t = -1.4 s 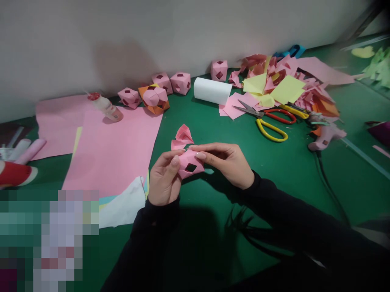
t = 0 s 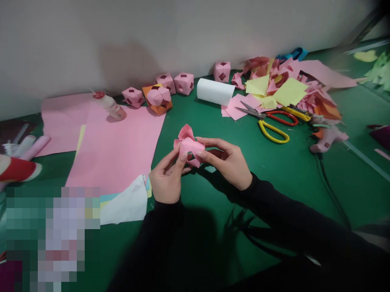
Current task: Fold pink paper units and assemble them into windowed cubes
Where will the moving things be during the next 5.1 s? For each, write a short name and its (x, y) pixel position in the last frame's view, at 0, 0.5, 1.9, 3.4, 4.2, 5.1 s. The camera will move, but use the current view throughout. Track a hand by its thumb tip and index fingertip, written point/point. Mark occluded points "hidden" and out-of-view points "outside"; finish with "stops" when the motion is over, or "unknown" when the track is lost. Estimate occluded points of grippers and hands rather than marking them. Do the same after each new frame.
left hand: (186, 152)/(181, 144) (186, 157)/(178, 140) (191, 166)/(184, 139) (188, 164)/(185, 149) (197, 170)/(197, 157) (198, 171)/(195, 150)
right hand: (198, 156)/(195, 140) (196, 167)/(196, 137) (203, 162)/(197, 129) (200, 165)/(193, 144) (205, 146)/(196, 141) (205, 152)/(195, 139)

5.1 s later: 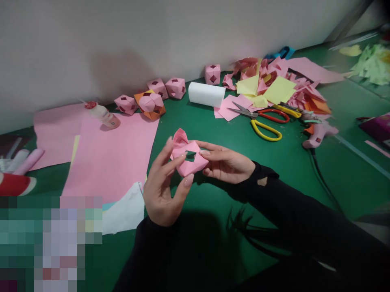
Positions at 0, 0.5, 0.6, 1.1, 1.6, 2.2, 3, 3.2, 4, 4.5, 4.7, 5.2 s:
partly assembled pink paper cube: (190, 158) (188, 161) (187, 161) (188, 161) (188, 159) (186, 172) (183, 162) (183, 162) (181, 163) (180, 165) (182, 165) (188, 176)
folded pink paper unit: hidden hidden hidden hidden hidden hidden hidden hidden (193, 158) (193, 160) (194, 157) (196, 170)
left hand: (192, 176)/(186, 155) (186, 166)/(181, 153) (186, 165)/(181, 155) (186, 163)/(183, 156) (170, 155)/(179, 152) (174, 157)/(185, 161) (162, 155)/(181, 150) (168, 155)/(178, 152) (185, 164)/(180, 154) (189, 168)/(184, 157) (189, 170)/(185, 157) (180, 162)/(187, 167)
right hand: (198, 156)/(188, 143) (195, 161)/(189, 145) (195, 161)/(189, 145) (196, 159)/(189, 148) (201, 138)/(190, 143) (195, 179)/(187, 149) (196, 165)/(192, 145) (195, 163)/(191, 146) (195, 161)/(191, 145) (195, 161)/(191, 145) (198, 157)/(193, 143) (196, 174)/(186, 155)

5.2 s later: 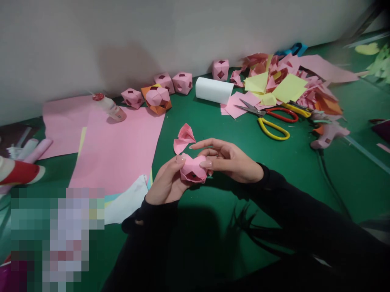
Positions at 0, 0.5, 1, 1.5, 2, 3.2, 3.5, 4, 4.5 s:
partly assembled pink paper cube: (193, 170) (185, 164) (181, 160) (174, 156) (160, 158) (192, 162) (193, 170) (171, 154) (185, 160)
folded pink paper unit: (202, 165) (206, 140) (207, 136) (207, 144) stops
folded pink paper unit: (180, 146) (180, 146) (180, 146) (180, 146) (174, 141) (195, 144) (191, 152) (208, 131) (198, 151)
left hand: (185, 156)/(192, 162) (176, 151)/(185, 149) (186, 157)/(185, 150) (173, 147)/(177, 149) (158, 148)/(160, 148) (190, 159)/(187, 162) (210, 174)/(200, 169) (168, 155)/(167, 156) (196, 172)/(186, 158)
right hand: (202, 168)/(192, 149) (209, 137)/(207, 132) (211, 136)/(207, 127) (210, 144)/(210, 140) (173, 154)/(179, 148) (202, 146)/(199, 140) (196, 151)/(192, 144) (210, 135)/(210, 130) (201, 159)/(201, 159)

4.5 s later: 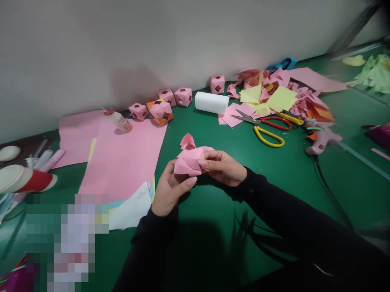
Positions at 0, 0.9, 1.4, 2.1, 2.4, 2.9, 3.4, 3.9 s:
folded pink paper unit: (195, 158) (197, 150) (194, 153) (194, 159) stops
left hand: (196, 178)/(187, 165) (186, 175)/(189, 166) (190, 175)/(188, 172) (190, 177)/(192, 167) (194, 178)/(196, 166) (188, 168)/(185, 157) (189, 166)/(182, 159) (189, 167)/(180, 159)
right hand: (200, 165)/(200, 166) (200, 158)/(203, 162) (198, 160)/(201, 165) (202, 154)/(198, 161) (200, 153)/(206, 165) (200, 157)/(202, 165) stops

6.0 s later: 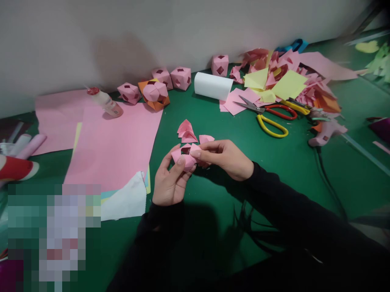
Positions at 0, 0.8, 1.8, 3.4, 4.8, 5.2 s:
partly assembled pink paper cube: (188, 157) (185, 154) (184, 153) (199, 165) (191, 163) (194, 151)
left hand: (183, 155)/(180, 147) (186, 160)/(176, 141) (173, 156)/(173, 148) (182, 158)/(190, 166) (172, 148)/(195, 150) (191, 161)/(189, 154)
right hand: (191, 159)/(191, 156) (193, 157)/(195, 146) (202, 144)/(199, 136) (205, 153)/(200, 148) (201, 166)/(193, 140) (203, 150)/(196, 134)

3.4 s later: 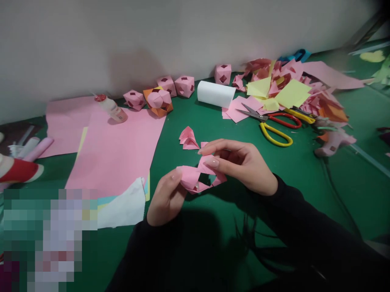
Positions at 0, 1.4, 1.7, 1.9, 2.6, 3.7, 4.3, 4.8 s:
partly assembled pink paper cube: (200, 174) (192, 171) (195, 159) stops
left hand: (182, 166)/(191, 174) (173, 156)/(196, 157) (192, 170)/(190, 162) (189, 169)/(190, 164) (185, 169)/(188, 165) (184, 167)/(187, 162) (184, 167)/(185, 161) (187, 169)/(187, 163)
right hand: (207, 163)/(202, 157) (202, 176)/(194, 148) (204, 159)/(198, 142) (205, 168)/(196, 142) (208, 164)/(199, 144) (206, 167)/(198, 147) (206, 171)/(196, 146) (206, 174)/(196, 147)

